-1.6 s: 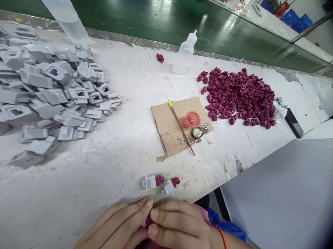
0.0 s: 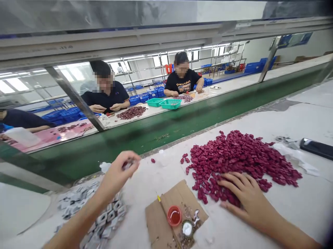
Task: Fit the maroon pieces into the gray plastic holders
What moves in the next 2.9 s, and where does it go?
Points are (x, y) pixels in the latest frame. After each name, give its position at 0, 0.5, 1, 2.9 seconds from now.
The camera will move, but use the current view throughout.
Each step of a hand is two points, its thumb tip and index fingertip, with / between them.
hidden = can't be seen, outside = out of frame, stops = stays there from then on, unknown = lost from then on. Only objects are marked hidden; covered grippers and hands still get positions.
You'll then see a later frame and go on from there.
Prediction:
gray holders fitted with maroon pieces: (127, 165) (126, 157) (125, 151) (125, 151)
pile of gray plastic holders: (91, 213) (91, 213) (106, 210) (113, 219)
left hand: (142, 158)/(138, 162) (151, 142)/(149, 139) (76, 189)/(79, 184) (120, 194)/(128, 185)

